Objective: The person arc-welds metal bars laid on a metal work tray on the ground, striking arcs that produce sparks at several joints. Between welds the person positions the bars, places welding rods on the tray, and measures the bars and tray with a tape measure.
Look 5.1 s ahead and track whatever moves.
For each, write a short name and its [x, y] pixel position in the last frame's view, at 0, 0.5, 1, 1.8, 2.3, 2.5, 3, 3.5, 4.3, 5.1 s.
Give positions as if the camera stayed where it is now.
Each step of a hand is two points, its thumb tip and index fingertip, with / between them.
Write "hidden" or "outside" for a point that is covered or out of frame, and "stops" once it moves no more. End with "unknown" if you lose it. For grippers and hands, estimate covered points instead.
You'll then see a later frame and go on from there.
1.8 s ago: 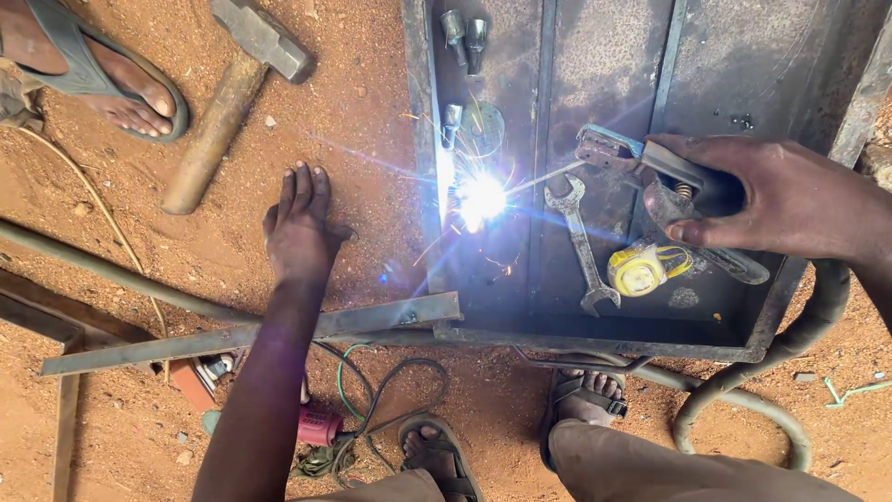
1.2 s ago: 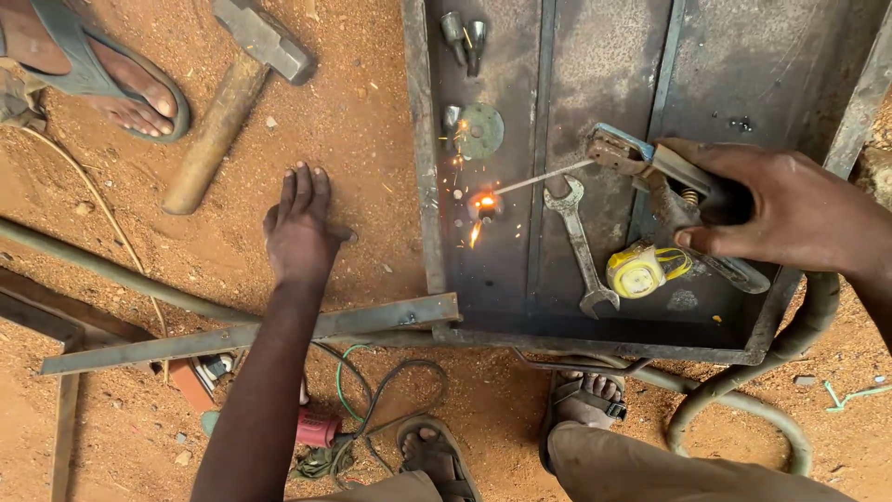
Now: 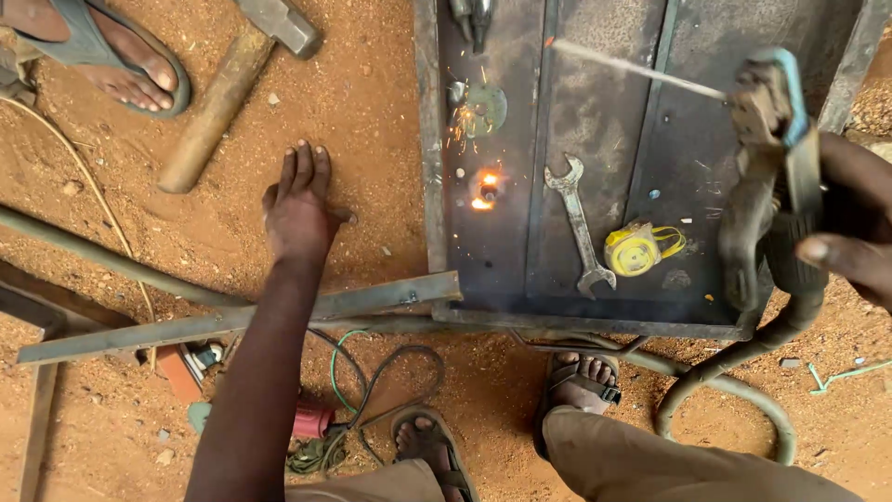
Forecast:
welding electrode holder with rod: [780, 167] [628, 328] [562, 313] [557, 317] [560, 307] [562, 306] [561, 308] [564, 303] [565, 301] [577, 320]
left hand: [350, 221]/[321, 148] [345, 208]/[315, 132] [326, 190]/[326, 131] [318, 194]/[321, 129] [335, 191]/[321, 130] [336, 191]/[323, 132] [309, 188]/[319, 128] [314, 190]/[317, 130] [310, 189]/[314, 128] [313, 191]/[308, 125]
right hand: [787, 240]/[777, 146] [659, 369]/[666, 300] [584, 359]/[583, 291] [583, 363]/[579, 293] [579, 348]/[578, 285] [585, 349]/[579, 288] [587, 352]/[585, 283] [586, 346]/[583, 283] [590, 347]/[589, 278] [598, 363]/[594, 296]

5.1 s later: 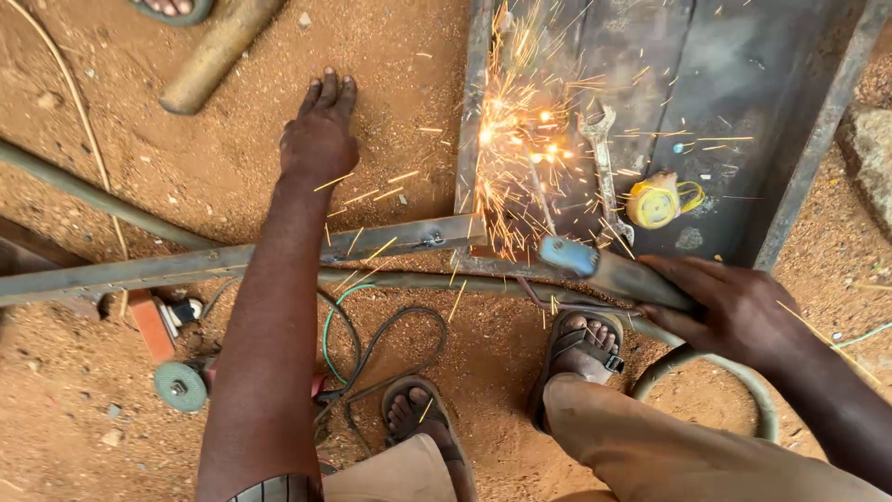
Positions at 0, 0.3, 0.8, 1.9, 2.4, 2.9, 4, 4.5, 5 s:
welding electrode holder with rod: [620, 276] [736, 360] [776, 421] [767, 419] [769, 422] [763, 418] [798, 428] [807, 430] [795, 452]
silver open-ended wrench: [605, 173] [605, 173] [605, 173] [610, 141] [682, 160] [725, 179] [809, 53] stops
yellow tape measure: [654, 202] [654, 202] [654, 202] [654, 202] [704, 211] [725, 217] [849, 40] stops
short steel bolt: [503, 24] [503, 24] [503, 24] [503, 24] [503, 24] [503, 24] hidden [552, 39] [580, 90]
left hand: [342, 147]/[347, 77] [349, 140]/[349, 110] [543, 121]/[519, 129] [679, 245]/[680, 173] [717, 236]/[709, 168] [714, 230]/[717, 161] [535, 55]/outside [545, 67]/[566, 5] [655, 164]/[657, 153]
right hand: [642, 318]/[639, 252] [733, 407]/[750, 350] [738, 421]/[753, 428] [734, 409]/[756, 431] [732, 419]/[753, 434] [725, 413]/[742, 430] [725, 423]/[734, 432] [739, 409]/[751, 416] [720, 379]/[724, 375]

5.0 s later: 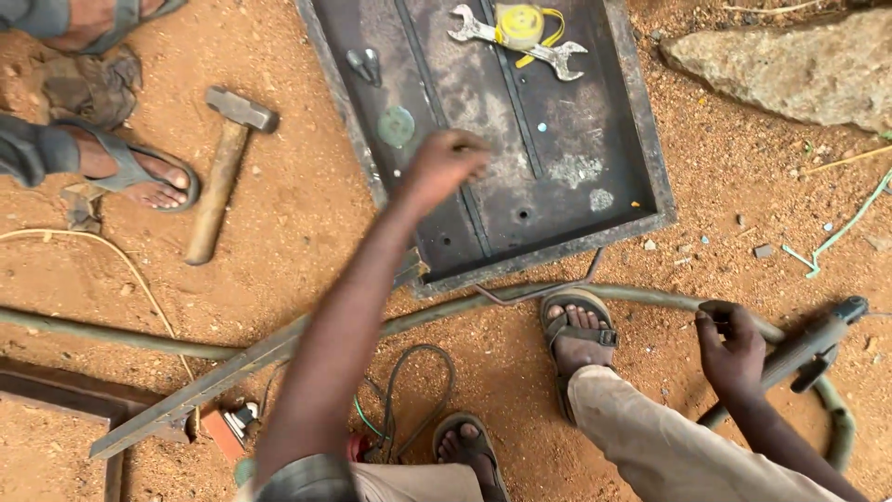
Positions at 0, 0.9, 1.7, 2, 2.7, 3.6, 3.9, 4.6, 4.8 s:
yellow tape measure: [519, 25] [519, 25] [519, 25] [519, 25] [519, 25] [519, 25] [519, 25] [519, 25] [503, 53]
short steel bolt: [422, 135] [485, 167] [483, 165] [483, 164] [489, 167] [488, 172] [487, 165] stops
left hand: [486, 157]/[489, 150] [494, 175]/[487, 151] [490, 174]/[485, 151] [486, 175]/[485, 151] [498, 175]/[488, 152] [489, 180]/[495, 164] [489, 173]/[492, 152] [393, 241]/[373, 220] [356, 261]/[339, 241]
right hand: [700, 315]/[705, 311] [700, 327]/[703, 324] [690, 327]/[693, 324] [686, 328]/[688, 326] [685, 327]/[690, 323] [688, 327]/[692, 324] [690, 329]/[694, 327] [541, 95]/[550, 53] [504, 72]/[502, 22]

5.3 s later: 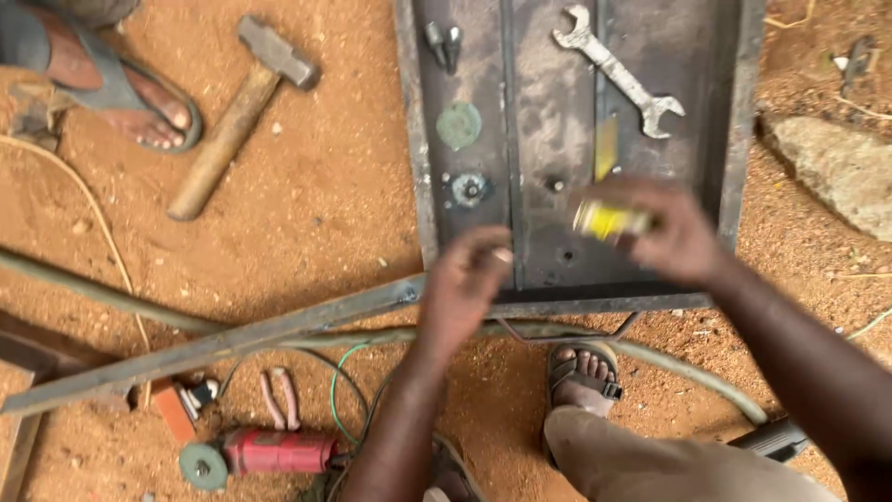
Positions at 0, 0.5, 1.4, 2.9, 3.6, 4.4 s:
yellow tape measure: [610, 220] [565, 290] [456, 104] [536, 55] stops
left hand: [511, 260]/[507, 238] [589, 311]/[563, 257] [481, 163]/[520, 132] [548, 119]/[564, 102] [552, 108]/[558, 99] [549, 114]/[559, 94]
right hand: [620, 242]/[587, 197] [576, 306]/[555, 270] [587, 265]/[583, 259] [573, 288]/[575, 282] [565, 193]/[561, 164] [549, 192]/[558, 161]

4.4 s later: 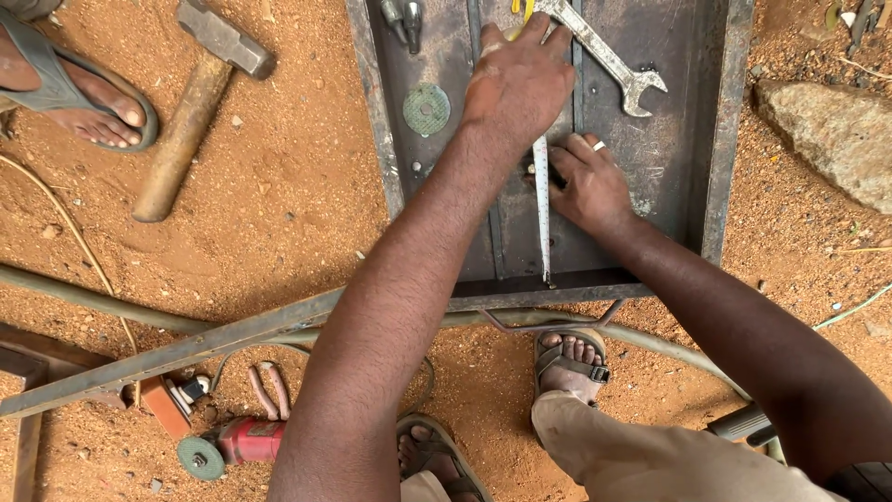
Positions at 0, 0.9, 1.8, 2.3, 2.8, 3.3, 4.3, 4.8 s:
yellow tape measure: [521, 31] [446, 64] [588, 278] [615, 223] [596, 238] [579, 247] [604, 199] [605, 199]
left hand: [536, 103]/[547, 79] [502, 114]/[527, 92] [537, 272]/[545, 265] outside/[427, 444] outside/[335, 479] [515, 263]/[509, 248] [452, 211]/[453, 210] [502, 229]/[500, 221]
right hand: [538, 184]/[547, 151] [559, 192]/[565, 154] [578, 283]/[570, 250] [594, 214]/[601, 208] [568, 237]/[576, 222] [556, 251]/[560, 234] [579, 192]/[598, 184] [579, 193]/[598, 188]

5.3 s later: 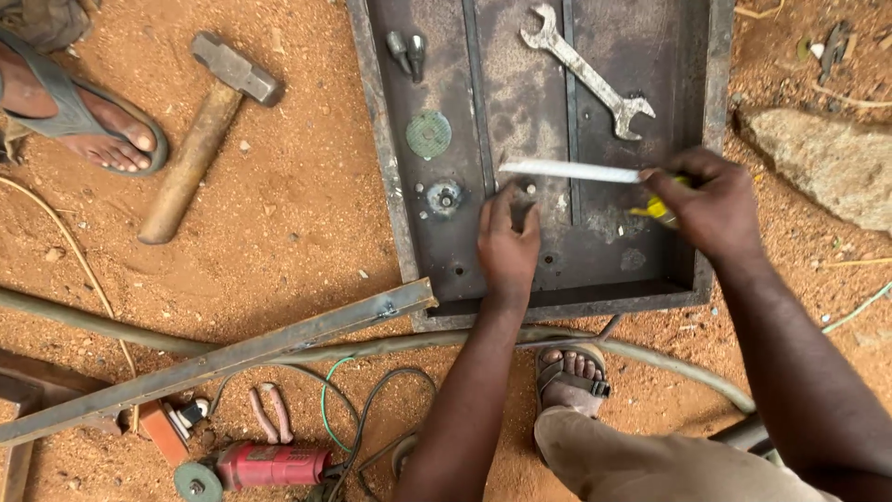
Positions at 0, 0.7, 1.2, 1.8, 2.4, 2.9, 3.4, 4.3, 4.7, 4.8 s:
yellow tape measure: [666, 198] [674, 199] [673, 199] [672, 201] [671, 202] [619, 214] [613, 208] [611, 202] stops
short steel bolt: [528, 191] [538, 190] [543, 189] [547, 189] [549, 190] [541, 189] stops
left hand: [535, 209]/[514, 188] [537, 197]/[525, 179] [544, 198]/[530, 178] [544, 196]/[530, 179] [550, 201]/[531, 181] [478, 226]/[481, 230] [460, 219]/[464, 223] stops
right hand: [644, 184]/[650, 186] [657, 181]/[666, 184] [654, 183]/[665, 188] [648, 186]/[662, 187] [643, 189]/[661, 189] [591, 211]/[608, 208] [586, 203]/[604, 197] stops

